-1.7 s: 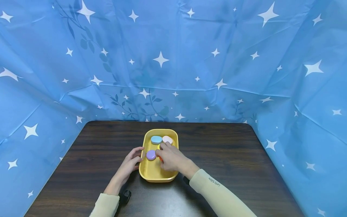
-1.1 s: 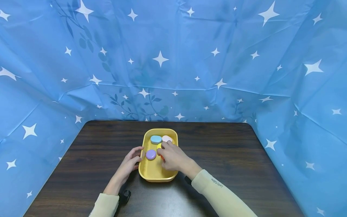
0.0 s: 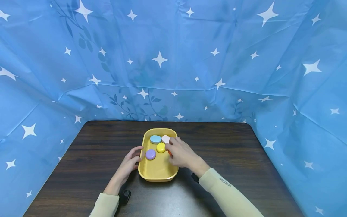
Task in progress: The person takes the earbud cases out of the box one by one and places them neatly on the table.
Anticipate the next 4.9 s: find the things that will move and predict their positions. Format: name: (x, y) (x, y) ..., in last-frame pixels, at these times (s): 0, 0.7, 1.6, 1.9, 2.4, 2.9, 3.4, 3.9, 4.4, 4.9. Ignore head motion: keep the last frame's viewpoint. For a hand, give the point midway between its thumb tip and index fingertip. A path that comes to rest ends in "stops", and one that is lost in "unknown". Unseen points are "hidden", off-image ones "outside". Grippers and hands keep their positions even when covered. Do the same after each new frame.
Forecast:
round orange earbud case: (172, 153) (176, 151) (183, 149) (185, 148) (188, 147) stops
right hand: (171, 155) (175, 153) (182, 151) (184, 150) (187, 149) (188, 148) (189, 149) (190, 150) (189, 148) (189, 147)

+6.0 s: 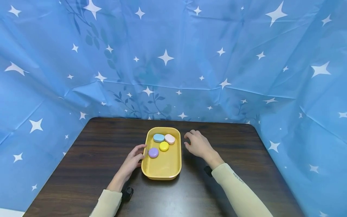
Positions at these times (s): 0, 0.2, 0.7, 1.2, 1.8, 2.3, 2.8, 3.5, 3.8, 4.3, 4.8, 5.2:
right hand: (188, 142) (186, 141) (182, 140) (179, 141) (174, 141) (171, 141) (169, 141) (166, 142) (165, 142) (163, 144) (162, 145) (161, 146)

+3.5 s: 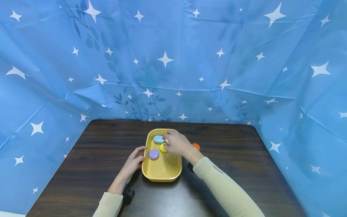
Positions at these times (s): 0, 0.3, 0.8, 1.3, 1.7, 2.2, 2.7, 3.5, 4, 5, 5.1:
right hand: (166, 143) (165, 144) (163, 145) (162, 147) (162, 148) (161, 150) (161, 152) stops

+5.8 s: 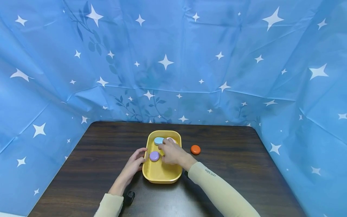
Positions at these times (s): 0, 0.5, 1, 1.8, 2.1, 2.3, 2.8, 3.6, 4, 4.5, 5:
round yellow earbud case: (163, 153) (164, 152) (166, 152) (171, 151) (173, 151) (174, 151) (177, 150) (181, 150) (184, 150) (188, 149) (190, 149)
right hand: (163, 154) (164, 154) (166, 153) (172, 153) (173, 152) (174, 152) (177, 152) (181, 151) (184, 150) (188, 151) (189, 151)

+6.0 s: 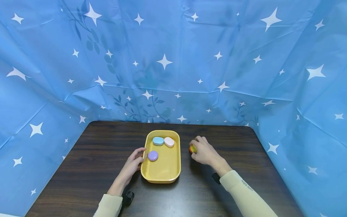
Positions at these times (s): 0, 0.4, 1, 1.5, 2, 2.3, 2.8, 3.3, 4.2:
round yellow earbud case: (195, 149) (197, 149) (200, 148) (203, 148) (204, 148) stops
right hand: (194, 151) (196, 150) (200, 150) (202, 149) (204, 150) (204, 150) (203, 152) (204, 151) (202, 148)

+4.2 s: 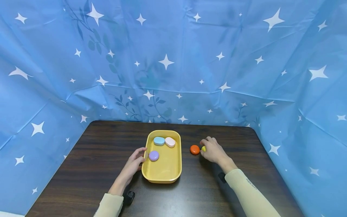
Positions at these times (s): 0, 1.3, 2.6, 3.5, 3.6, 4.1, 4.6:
right hand: (203, 149) (193, 144) (183, 144) (176, 146) (175, 146) (172, 148) (169, 149)

